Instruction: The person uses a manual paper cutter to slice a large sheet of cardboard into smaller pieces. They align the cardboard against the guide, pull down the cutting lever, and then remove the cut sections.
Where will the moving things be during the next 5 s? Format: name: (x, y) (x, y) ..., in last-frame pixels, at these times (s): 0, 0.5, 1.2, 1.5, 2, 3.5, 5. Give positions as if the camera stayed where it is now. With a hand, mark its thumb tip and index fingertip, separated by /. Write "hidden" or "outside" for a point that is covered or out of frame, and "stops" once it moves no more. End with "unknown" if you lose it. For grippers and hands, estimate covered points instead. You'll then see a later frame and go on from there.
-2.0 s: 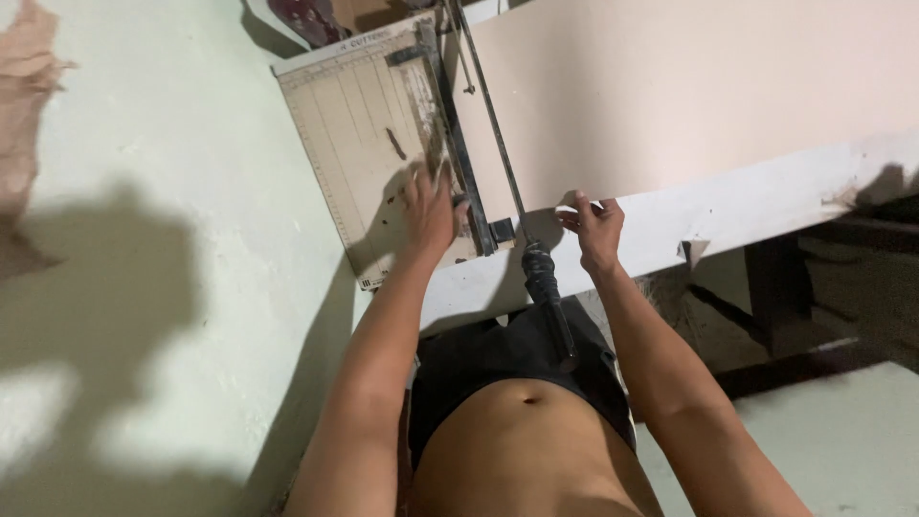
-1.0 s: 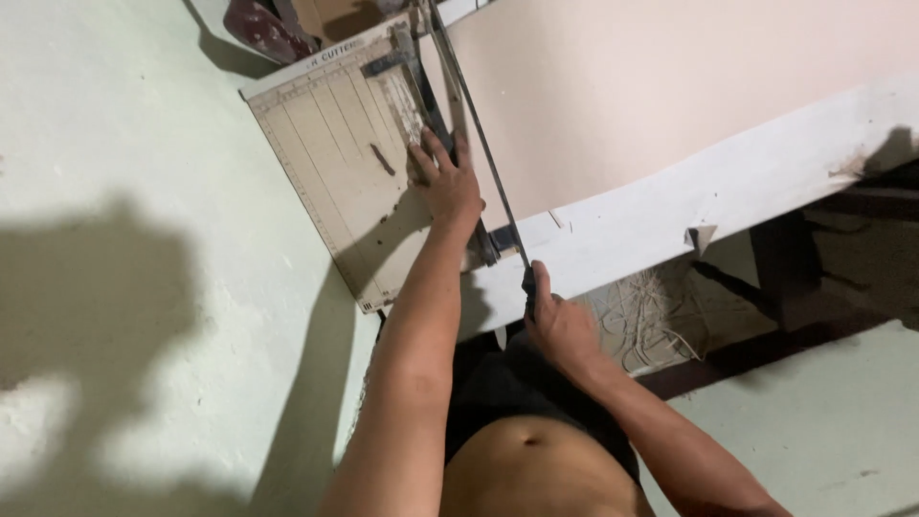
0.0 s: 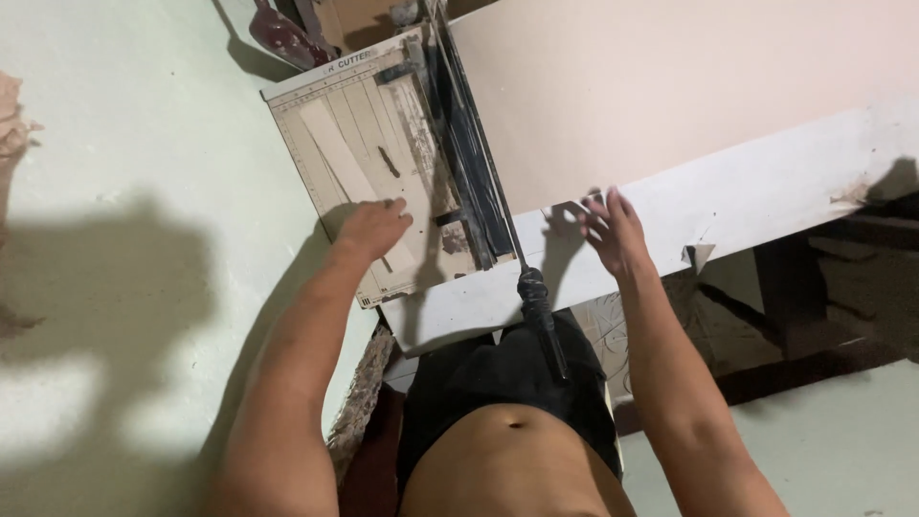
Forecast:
large beige cardboard sheet: (675, 86) (664, 98) (659, 103) (664, 98) (670, 93) (672, 109) (672, 109)
beige cardboard strip: hidden hidden hidden (468, 146) (426, 152) (371, 151) (371, 151)
left hand: (390, 242)/(395, 232) (433, 221)/(441, 188) (477, 213)/(459, 141) (478, 212)/(459, 141) (481, 245)/(474, 256) (472, 190)/(478, 184) (481, 215)/(466, 143)
right hand: (609, 186)/(614, 194) (576, 215)/(585, 215) (504, 306)/(540, 242) (516, 297)/(527, 260) (601, 188)/(612, 201) (550, 269)/(567, 255) (522, 313)/(542, 264)

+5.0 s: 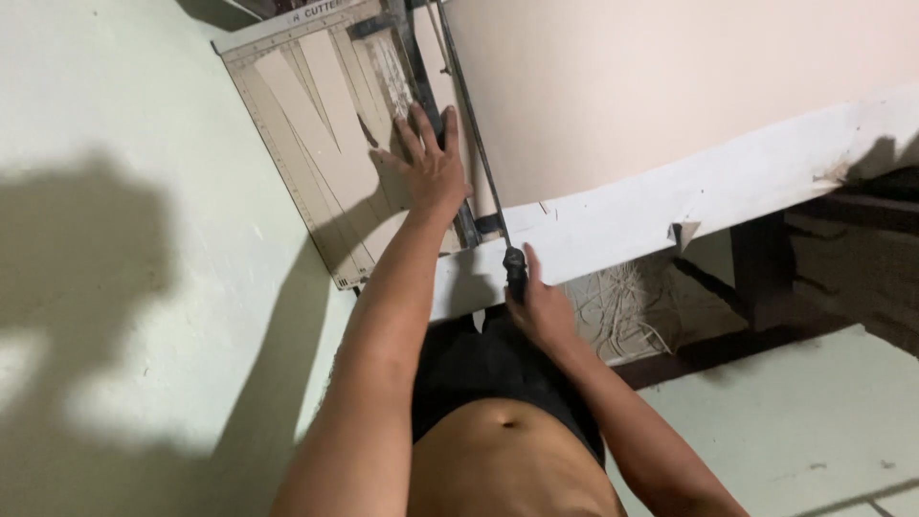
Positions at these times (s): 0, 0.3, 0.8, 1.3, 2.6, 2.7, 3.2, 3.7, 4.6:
large beige cardboard sheet: (675, 79) (675, 79) (678, 77) (666, 78) (671, 58) (672, 64) (654, 70) stops
beige cardboard strip: (449, 108) (461, 137) (335, 118) (333, 118) (333, 118) hidden hidden hidden hidden
beige cardboard strip: hidden hidden hidden hidden (417, 133) (358, 147) (331, 110) (331, 110) hidden
beige cardboard strip: hidden hidden hidden hidden hidden hidden hidden (449, 110) (334, 112)
left hand: (467, 191)/(450, 112) (497, 196)/(490, 204) (414, 183)/(419, 167) (457, 172)/(440, 117) (454, 223)/(454, 232) (418, 224)/(416, 224) (467, 188)/(442, 104) (455, 182)/(442, 101) (463, 187)/(448, 118)
right hand: (510, 295)/(531, 244) (568, 228)/(574, 224) (587, 192)/(592, 196) (565, 194)/(567, 194) (604, 164)/(615, 176) (601, 179)/(611, 183) (548, 184)/(543, 203) (501, 270)/(517, 237) (552, 188)/(555, 187)

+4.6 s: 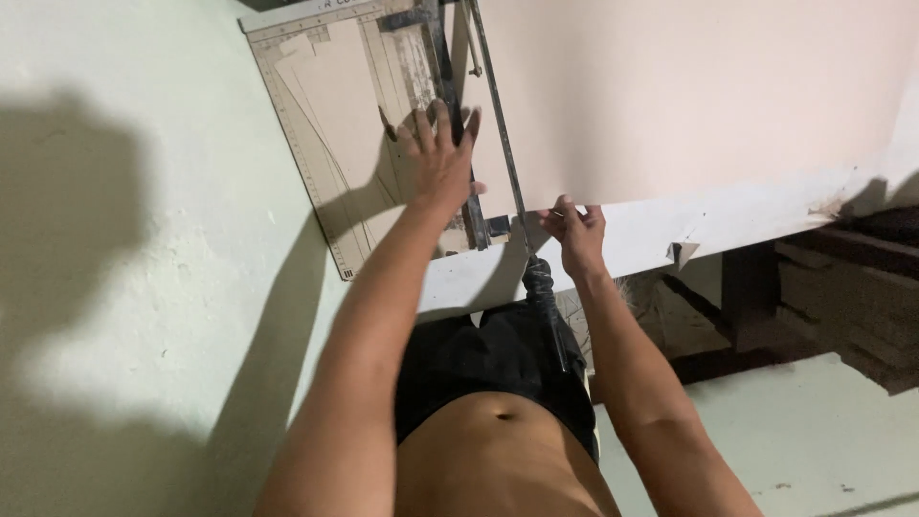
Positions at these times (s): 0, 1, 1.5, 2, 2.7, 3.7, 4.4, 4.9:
large beige cardboard sheet: (682, 98) (696, 84) (701, 99) (701, 99) (683, 87) (680, 97) (686, 92) (698, 95)
paper cutter lever with black handle: (515, 187) (519, 184) (502, 169) (513, 186) stops
beige cardboard strip: hidden hidden (472, 97) (478, 124) (356, 104) (359, 105) (359, 105) hidden
beige cardboard strip: hidden hidden hidden hidden hidden hidden (481, 112) (361, 113)
left hand: (479, 188)/(472, 118) (464, 182)/(482, 108) (472, 185)/(465, 121) (507, 188)/(499, 180) (409, 186)/(411, 161) (484, 192)/(468, 118) (484, 186)/(480, 126) (426, 205)/(426, 199)
right hand: (565, 198)/(567, 197) (519, 308)/(552, 251) (510, 283)/(527, 247) (544, 237)/(541, 219) (615, 188)/(629, 197) (566, 201)/(567, 208) (516, 305)/(549, 255) (606, 206)/(605, 216)

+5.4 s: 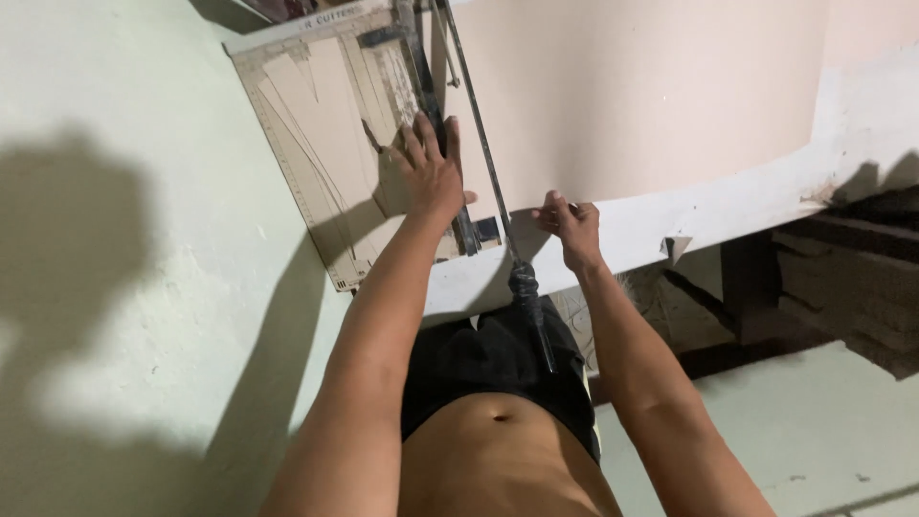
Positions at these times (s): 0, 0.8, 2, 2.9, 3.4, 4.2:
large beige cardboard sheet: (639, 93) (649, 86) (635, 110) (644, 92) (644, 120) (619, 90)
paper cutter lever with black handle: (498, 190) (499, 191) (498, 191) (498, 191) (498, 191) (483, 169)
beige cardboard strip: hidden (463, 113) (343, 122) hidden hidden hidden
beige cardboard strip: hidden hidden hidden (421, 129) (357, 135) (352, 130)
left hand: (474, 196)/(451, 125) (468, 197)/(475, 150) (458, 195)/(447, 125) (453, 224)/(449, 232) (426, 192)/(432, 174) (467, 198)/(451, 124)
right hand: (553, 192)/(543, 208) (518, 294)/(537, 260) (541, 243)/(548, 241) (591, 193)/(603, 204) (577, 231)/(581, 235) (505, 284)/(518, 249)

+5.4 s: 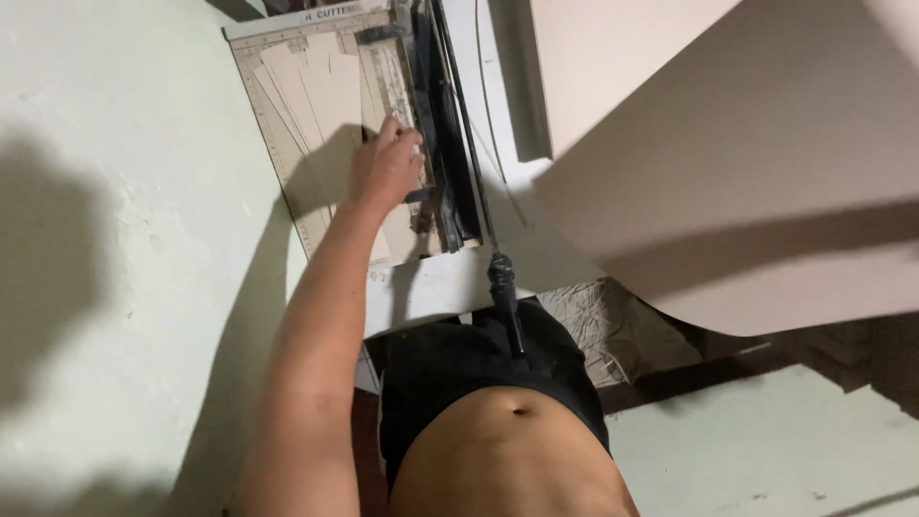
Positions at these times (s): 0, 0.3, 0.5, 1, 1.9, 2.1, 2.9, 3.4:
large beige cardboard sheet: (659, 100) (672, 98) (635, 100) (607, 127) (596, 131) (591, 126) (599, 105) (584, 120)
beige cardboard strip: hidden hidden hidden hidden hidden hidden (371, 133) (345, 130)
left hand: (419, 157)/(416, 148) (411, 196)/(405, 184) (403, 207)/(397, 194) (417, 202)/(415, 193) (449, 202)/(440, 132) (457, 200)/(441, 127) (413, 219)/(408, 221) (457, 200)/(431, 123)

